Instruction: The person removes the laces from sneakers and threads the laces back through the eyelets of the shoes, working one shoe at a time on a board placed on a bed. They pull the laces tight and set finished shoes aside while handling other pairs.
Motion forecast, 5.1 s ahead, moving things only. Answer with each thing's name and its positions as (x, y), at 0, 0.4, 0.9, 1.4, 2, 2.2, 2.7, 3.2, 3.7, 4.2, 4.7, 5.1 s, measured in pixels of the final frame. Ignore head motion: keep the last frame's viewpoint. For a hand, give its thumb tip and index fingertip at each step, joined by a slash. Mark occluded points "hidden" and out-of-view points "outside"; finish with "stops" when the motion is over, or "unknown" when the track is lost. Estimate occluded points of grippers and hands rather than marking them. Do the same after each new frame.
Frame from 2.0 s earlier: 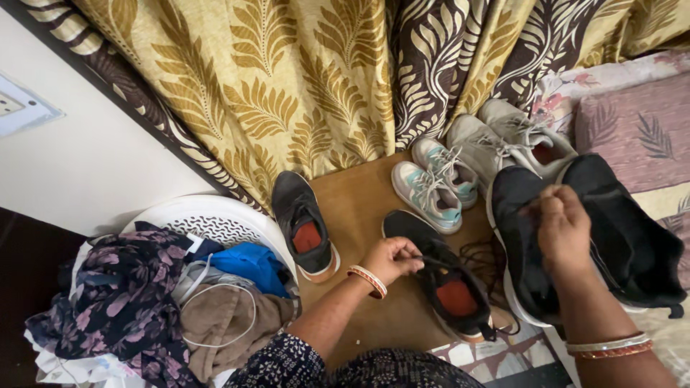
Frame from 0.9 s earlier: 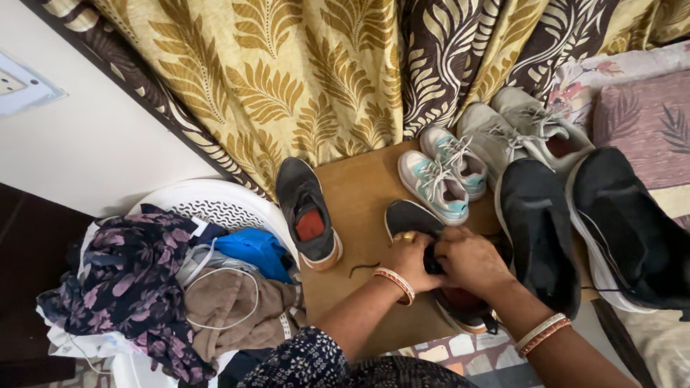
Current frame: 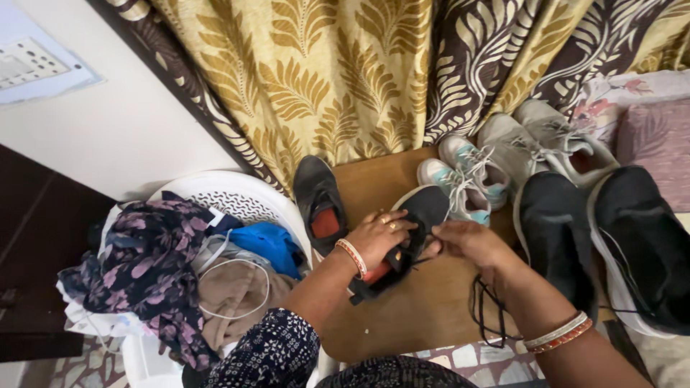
black sneaker with orange insole: (399, 239) (408, 255) (409, 257) (408, 257) (407, 255) (406, 257) (413, 229) (479, 150) (480, 150) (491, 146) (464, 218) (463, 224)
black shoelace: (420, 242) (415, 241) (418, 244) (413, 239) (401, 233) (400, 236) (413, 203) (484, 115) (522, 129) (513, 131) (459, 203) (440, 228)
left hand: (397, 245)/(407, 238) (417, 274)/(396, 234) (415, 253)/(404, 254) (381, 230)/(383, 239) (398, 258)/(383, 248) (393, 255)/(383, 249) (391, 218)/(383, 215) (442, 149)/(435, 146) (431, 130)/(429, 134) (434, 149)/(427, 148) (439, 222)/(430, 216) (425, 242)/(419, 232)
right hand: (438, 231)/(436, 241) (421, 224)/(415, 223) (423, 266)/(439, 252) (416, 272)/(430, 281) (407, 256)/(409, 243) (402, 258)/(405, 246) (422, 231)/(430, 226) (474, 170)/(487, 145) (614, 153)/(626, 156) (547, 171)/(574, 161) (461, 219)/(471, 210) (452, 240)/(460, 237)

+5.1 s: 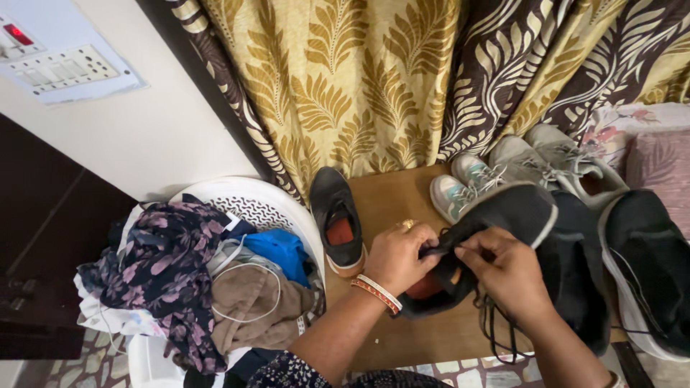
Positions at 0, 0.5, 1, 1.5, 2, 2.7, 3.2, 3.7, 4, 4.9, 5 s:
black sneaker with orange insole: (474, 239) (464, 255) (483, 285) (470, 265) (473, 232) (477, 236) (477, 234) (451, 261) (441, 277) (432, 291) (431, 292)
black shoelace: (451, 244) (457, 247) (477, 270) (464, 261) (488, 233) (490, 234) (480, 242) (456, 272) (455, 288) (442, 285) (439, 286)
left hand: (436, 255)/(431, 244) (436, 258)/(431, 255) (448, 276)/(443, 270) (440, 257)/(435, 252) (444, 241)/(435, 239) (443, 242)/(434, 239) (448, 229)/(434, 218) (434, 244)/(417, 234) (426, 265)/(410, 255) (440, 327)/(416, 309) (437, 322)/(417, 300)
right hand: (463, 254)/(470, 252) (466, 256)/(465, 242) (457, 205)/(462, 185) (464, 263)/(472, 248) (514, 243)/(529, 226) (569, 201)/(579, 202) (494, 251)/(489, 230) (458, 292)/(474, 290) (466, 295)/(461, 301) (455, 311)/(458, 301) (442, 316)/(443, 297)

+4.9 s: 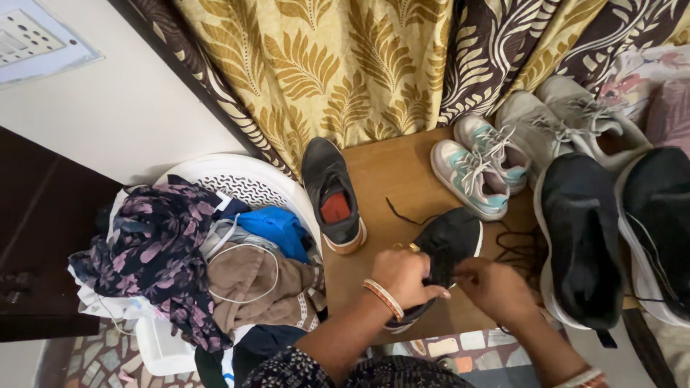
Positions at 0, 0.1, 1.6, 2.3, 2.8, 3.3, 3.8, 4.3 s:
black sneaker with orange insole: (434, 262) (433, 263) (494, 269) (483, 236) (483, 238) (482, 231) (482, 229) (495, 222)
black shoelace: (444, 253) (442, 254) (510, 233) (513, 216) (507, 212) (513, 208) (498, 207) (507, 192)
left hand: (443, 297)/(419, 280) (439, 292)/(419, 271) (462, 232)/(458, 216) (457, 205)/(453, 191) (465, 214)/(458, 199) (466, 210)/(459, 195) (464, 207)/(460, 193) (450, 200)/(440, 187)
right hand: (457, 280)/(460, 269) (445, 285)/(446, 266) (512, 232)/(528, 220) (536, 212)/(546, 207) (519, 243)/(539, 191) (542, 203)/(549, 202) (496, 224)/(499, 201) (651, 181)/(668, 170)

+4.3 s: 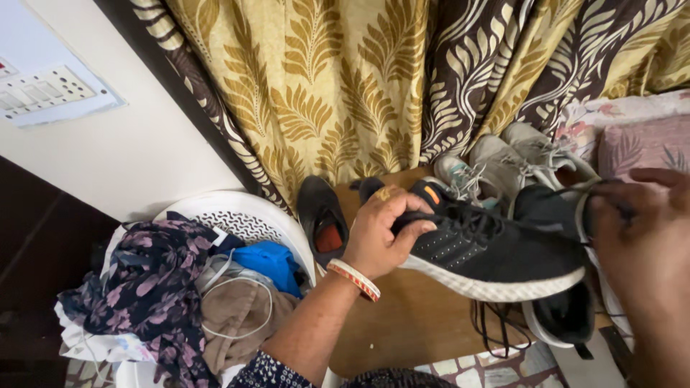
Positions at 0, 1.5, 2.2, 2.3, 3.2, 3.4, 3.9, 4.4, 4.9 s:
black sneaker with orange insole: (474, 242) (463, 214) (464, 224) (466, 223) (484, 274) (482, 269) (454, 272) (464, 287) (455, 277)
black shoelace: (485, 220) (473, 210) (466, 213) (467, 214) (477, 236) (488, 235) (468, 247) (461, 267) (462, 258)
left hand: (434, 225)/(424, 213) (431, 208)/(427, 193) (433, 231)/(439, 216) (428, 226)/(438, 216) (452, 257)/(461, 257) (451, 255)/(458, 252) (418, 258)/(424, 260) (427, 256)/(435, 256) (419, 248)/(432, 249)
right hand: (603, 205)/(615, 195) (500, 271)/(483, 248) (473, 228)/(474, 226) (475, 223)/(470, 222) (487, 208)/(488, 196) (517, 205)/(517, 184) (600, 190)/(599, 178) (459, 266)/(452, 248) (464, 249)/(471, 238)

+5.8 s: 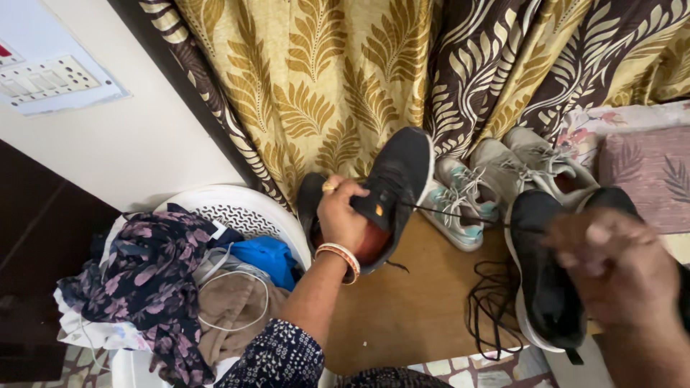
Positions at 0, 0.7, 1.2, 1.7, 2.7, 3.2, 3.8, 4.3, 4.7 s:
black sneaker with orange insole: (388, 199) (438, 228) (449, 236) (450, 234) (456, 250) (457, 248) (455, 249) (451, 249) (448, 265)
black shoelace: (453, 213) (441, 231) (460, 275) (456, 254) (456, 259) (465, 251) (466, 248) (456, 267) (462, 279)
left hand: (367, 197)/(362, 192) (395, 228)/(403, 229) (414, 233)/(419, 237) (417, 233)/(422, 235) (430, 250)/(428, 249) (425, 253)/(423, 251) (410, 244)/(413, 246) (412, 244)/(420, 247) (410, 257)/(413, 260)
right hand: (573, 243)/(552, 228) (447, 236)/(454, 219) (451, 230)/(460, 230) (477, 228)/(485, 202) (466, 235)/(470, 225) (549, 211)/(563, 193) (578, 198)/(587, 199) (454, 267)/(472, 265) (467, 260)/(468, 272)

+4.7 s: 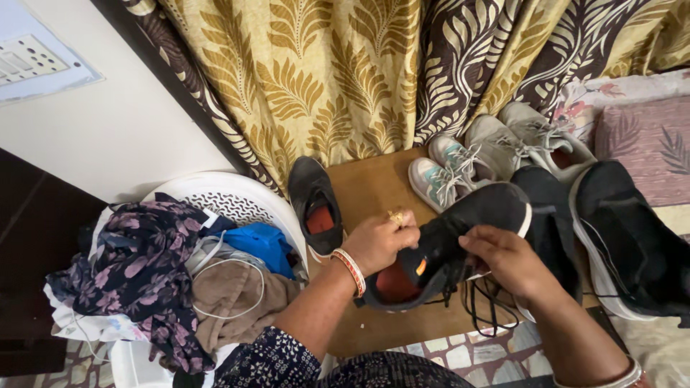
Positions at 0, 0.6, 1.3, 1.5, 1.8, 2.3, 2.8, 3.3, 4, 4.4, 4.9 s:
black sneaker with orange insole: (444, 246) (442, 272) (413, 282) (413, 281) (404, 283) (411, 284) (410, 287) (416, 286) (461, 221) (474, 215) (474, 201)
black shoelace: (458, 259) (453, 263) (418, 283) (418, 283) (427, 276) (420, 259) (417, 269) (424, 270) (439, 221) (461, 206) (476, 191)
left hand: (405, 239)/(409, 242) (405, 256)/(406, 257) (399, 253)/(396, 257) (392, 253)/(397, 257) (402, 268)/(402, 265) (406, 279)/(403, 252) (413, 272)/(404, 255) (412, 264)/(410, 259) (424, 220)/(436, 206) (443, 205)/(456, 193) (450, 199)/(447, 187)
right hand: (463, 240)/(464, 252) (516, 211)/(508, 222) (528, 236)/(537, 205) (472, 245)/(474, 227) (434, 275)/(436, 264) (422, 217)/(420, 228) (428, 273)/(441, 264) (437, 275)/(448, 262) (467, 227)/(476, 221) (474, 218)/(490, 204) (534, 191)/(548, 192)

